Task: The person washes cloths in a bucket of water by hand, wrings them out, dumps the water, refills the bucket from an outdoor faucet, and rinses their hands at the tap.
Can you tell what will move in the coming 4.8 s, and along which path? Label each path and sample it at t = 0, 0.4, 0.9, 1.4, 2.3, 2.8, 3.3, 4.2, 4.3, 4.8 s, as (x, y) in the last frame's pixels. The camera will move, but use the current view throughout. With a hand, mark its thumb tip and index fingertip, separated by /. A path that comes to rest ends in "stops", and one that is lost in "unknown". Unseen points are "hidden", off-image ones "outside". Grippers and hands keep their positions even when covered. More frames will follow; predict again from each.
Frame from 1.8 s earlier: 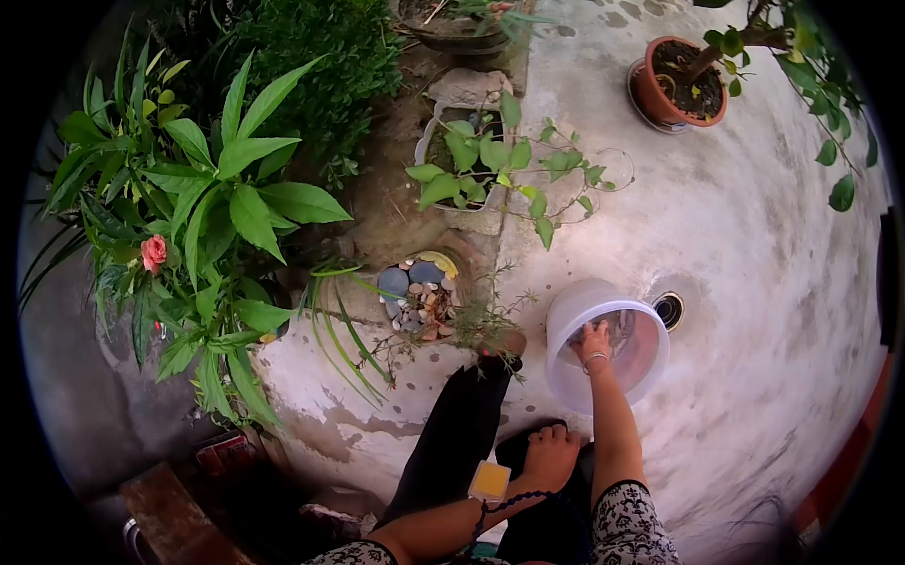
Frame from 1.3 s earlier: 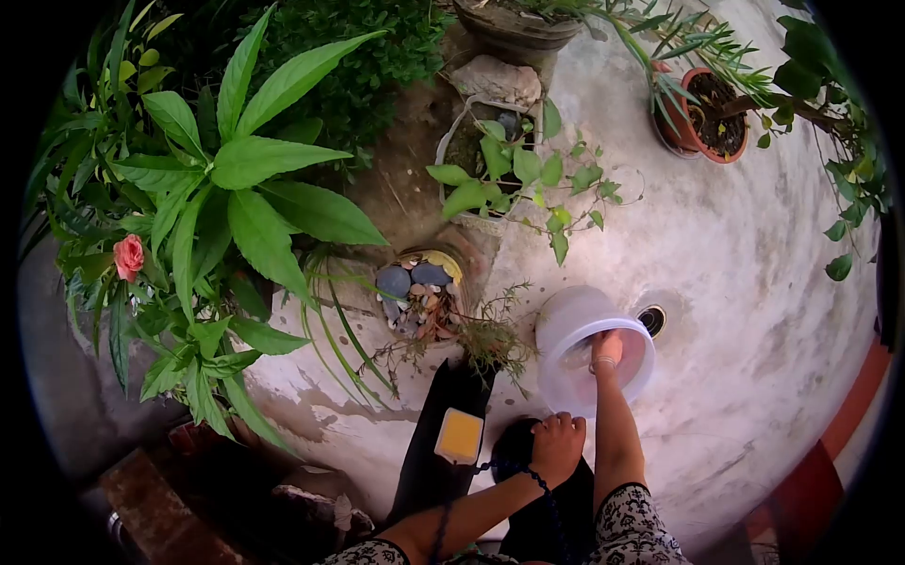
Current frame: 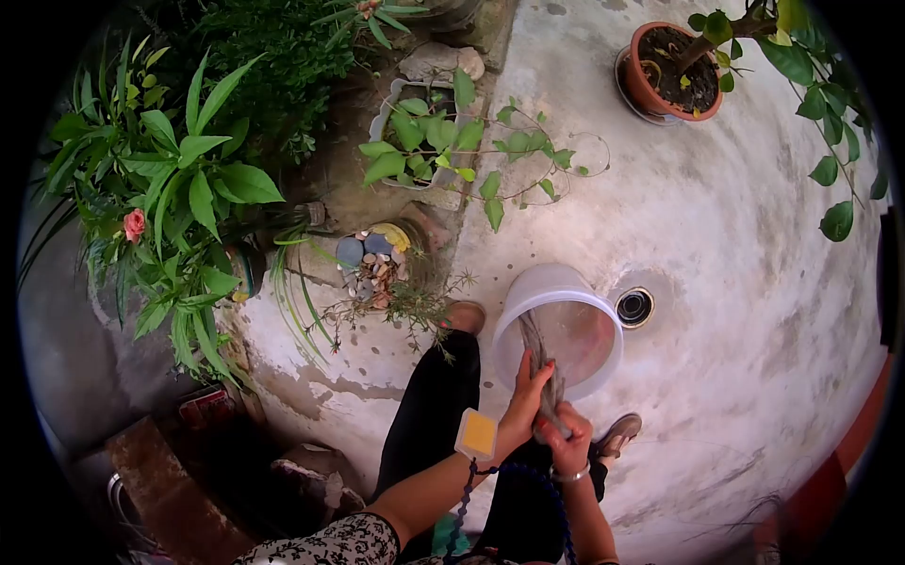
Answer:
grey cloth: (544, 374) (555, 354) (570, 354) (530, 360) (542, 344) (547, 366) (552, 324) (550, 396) (546, 391) (573, 367)
left hand: (544, 370)/(531, 353) (548, 377)/(552, 378) (543, 384)/(526, 363) (540, 393)/(534, 370) (522, 387)/(519, 364) (553, 439)/(565, 422) (531, 409)/(529, 383) (557, 404)/(564, 379) (559, 404)/(564, 384) (563, 427)/(574, 408)
right hand: (545, 420)/(552, 425) (557, 386)/(558, 396) (581, 389)/(590, 389) (567, 379)/(557, 375) (586, 384)/(594, 370) (577, 381)/(576, 374) (545, 326)/(545, 308) (546, 443)/(564, 414) (554, 442)/(560, 417) (614, 375)/(614, 361)

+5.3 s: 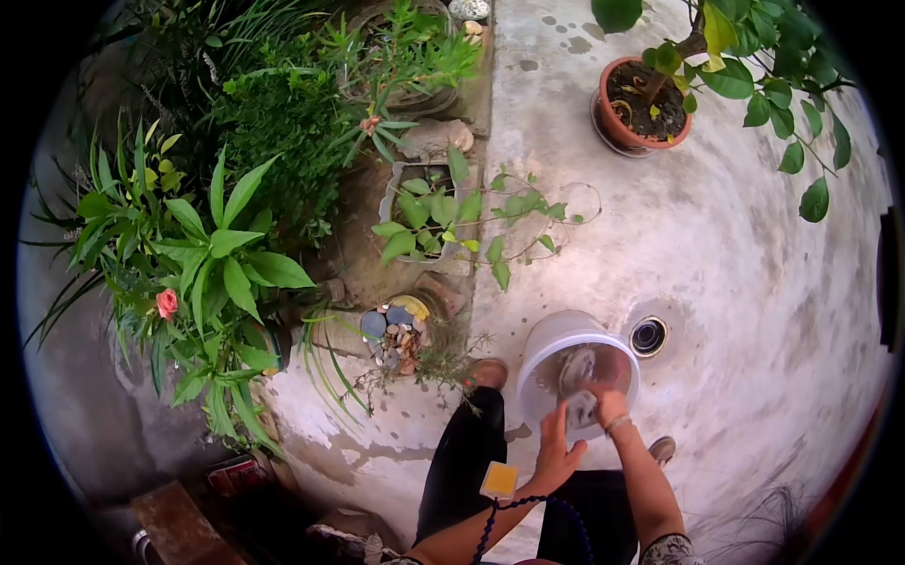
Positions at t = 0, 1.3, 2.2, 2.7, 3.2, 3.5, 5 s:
grey cloth: (578, 388) (601, 414) (578, 368) (581, 367) (582, 387) (579, 394) (585, 414)
left hand: (584, 442)/(573, 409) (597, 451)/(587, 442) (577, 417)/(557, 394) (570, 424)/(561, 402) (565, 410)/(558, 406) (570, 409)/(563, 397) (575, 393)/(578, 391)
right hand: (590, 401)/(593, 383) (605, 448)/(620, 437) (584, 364)/(589, 355) (573, 382)/(575, 374) (585, 403)/(578, 411) (602, 390)/(608, 384) (571, 426)/(583, 416)

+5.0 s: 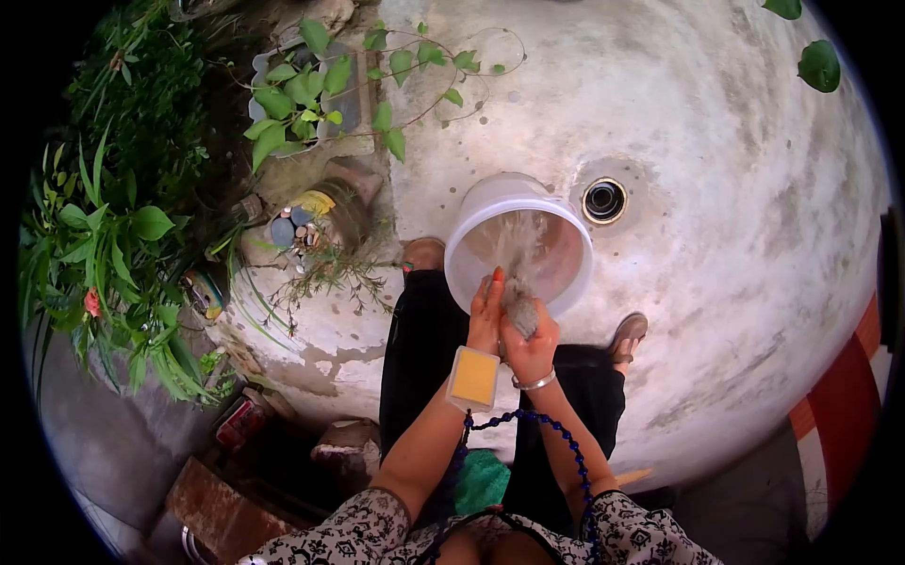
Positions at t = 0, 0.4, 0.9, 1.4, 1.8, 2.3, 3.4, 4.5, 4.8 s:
grey cloth: (519, 304) (529, 292) (509, 244) (506, 242) (497, 264) (507, 309) (512, 274) (534, 285) (537, 275)
left hand: (501, 278)/(509, 274) (512, 292)/(518, 291) (530, 321)/(485, 274) (521, 317)/(502, 289) (509, 303)/(491, 284) (507, 295)/(507, 286) (511, 318)/(481, 280) (551, 327)/(537, 290) (553, 330)/(542, 293)
right hand: (502, 320)/(517, 307) (530, 278)/(533, 278) (520, 252)/(524, 231) (523, 240)/(525, 224) (506, 278)/(512, 260) (492, 335)/(500, 331) (525, 307)/(537, 281) (503, 461)/(469, 450) (502, 466)/(464, 447)

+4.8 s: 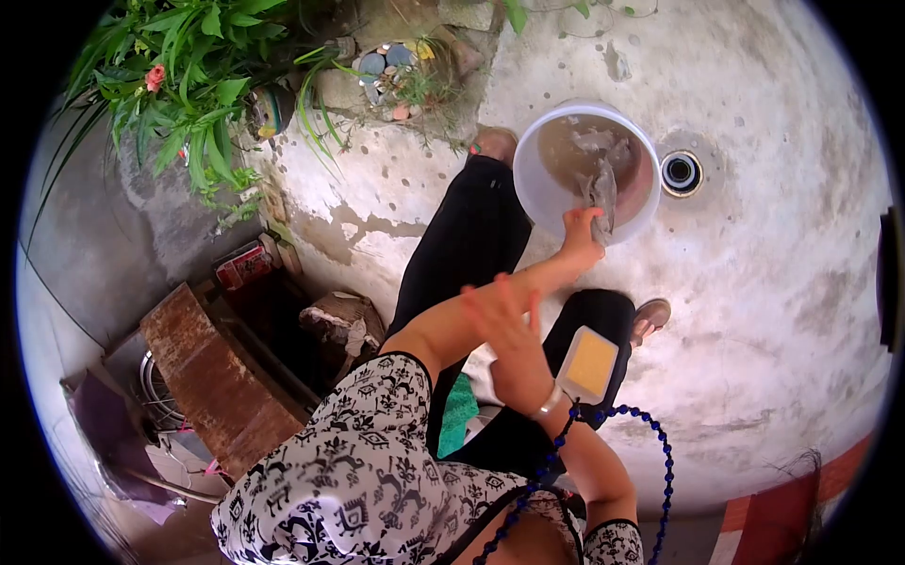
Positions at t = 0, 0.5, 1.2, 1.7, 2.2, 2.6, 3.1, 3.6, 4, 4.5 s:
grey cloth: (601, 195) (596, 216) (608, 159) (603, 194) (585, 144) (568, 156) (589, 159) (591, 166) (589, 167) (584, 212)
left hand: (595, 255)/(599, 215) (591, 222)/(586, 197) (559, 215)/(559, 194) (540, 192)/(520, 172) (513, 169)/(517, 168) (539, 179)/(527, 159) (555, 191)/(554, 173) (553, 191)/(548, 170) (556, 193)/(543, 179) (562, 196)/(575, 195)
right hand: (501, 352)/(475, 307) (586, 252)/(612, 211) (593, 178)/(595, 174) (588, 249)/(595, 242) (586, 128)/(591, 123) (570, 174)/(575, 162) (601, 170)/(604, 177) (596, 178)/(612, 163) (578, 204)/(579, 190) (615, 192)/(615, 176)

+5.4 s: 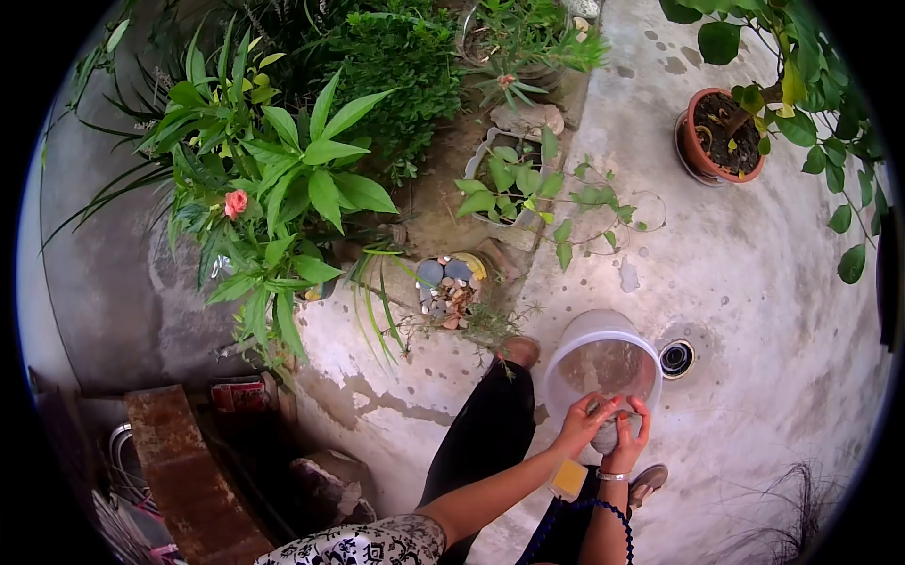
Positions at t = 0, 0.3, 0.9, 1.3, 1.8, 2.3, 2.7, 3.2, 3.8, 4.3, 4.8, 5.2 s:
grey cloth: (607, 428) (620, 423) (601, 448) (600, 461) (593, 467) (586, 470) (579, 421) (537, 404) hidden hidden hidden hidden
thin green plant stem: hidden hidden hidden hidden hidden hidden hidden hidden (449, 61) (467, 70) (552, 233) (681, 287)
left hand: (611, 403)/(611, 404) (629, 424)/(629, 413) (628, 484)/(630, 477) (631, 487)/(639, 476) (631, 496)/(635, 493) (621, 492)/(623, 488) (607, 455)/(613, 450) (553, 419)/(557, 418) (554, 416)/(559, 413) (557, 421)/(564, 415) (572, 436)/(576, 434) (579, 446)/(584, 445)
right hand: (623, 417)/(636, 401) (634, 419)/(620, 406) (582, 431)/(566, 437) (575, 456)/(560, 463) (572, 460)/(559, 461) (574, 459)/(559, 456) (575, 382)/(568, 368) (439, 73)/(448, 54) (446, 71)/(451, 59) (470, 81)/(472, 72) (567, 248)/(568, 230) (715, 318)/(721, 301)

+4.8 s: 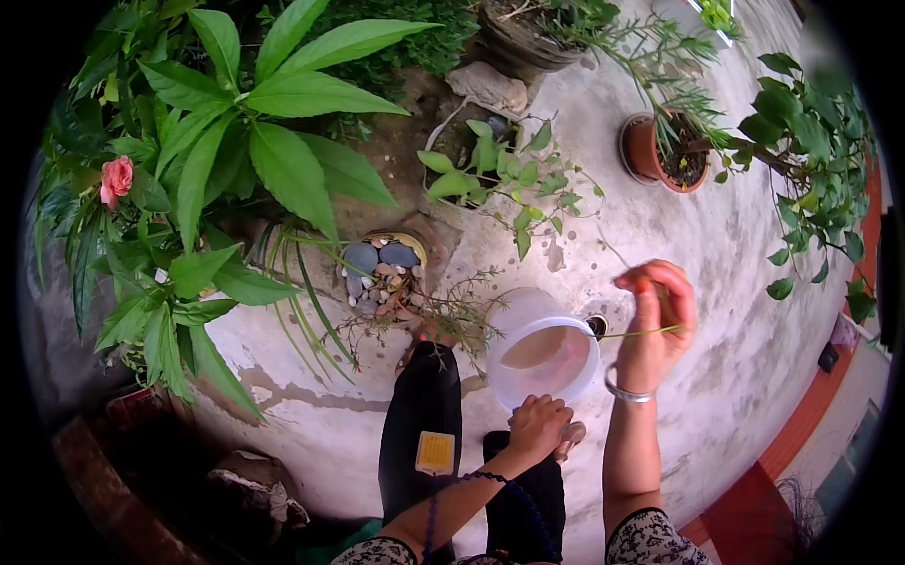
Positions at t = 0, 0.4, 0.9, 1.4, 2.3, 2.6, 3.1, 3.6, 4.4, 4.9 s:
grey cloth: hidden hidden hidden hidden (552, 430) (541, 423) (528, 504) (453, 518) (211, 491) (305, 554)
white plastic bucket with red label: (542, 353) (542, 353) (542, 353) (542, 353) (538, 354) (572, 371) (612, 454) (289, 421) hidden hidden
thin green plant stem: (626, 268) (688, 310) (539, 255) (516, 234) hidden hidden hidden hidden hidden hidden
left hand: (557, 426)/(564, 424) (560, 432)/(567, 431) (557, 435)/(561, 432) (550, 434)/(559, 430) (550, 431)/(556, 430) (543, 421)/(544, 411) (535, 478)/(529, 438) (214, 465)/(259, 432) (156, 426)/(184, 427) (281, 544)/(284, 539)
right hand: (641, 286)/(651, 273) (714, 338)/(719, 326) (538, 274)/(539, 271) (521, 258)/(519, 248) (570, 379)/(576, 362) (603, 408)/(608, 387) (695, 470)/(704, 437) (649, 273)/(598, 118) unknown

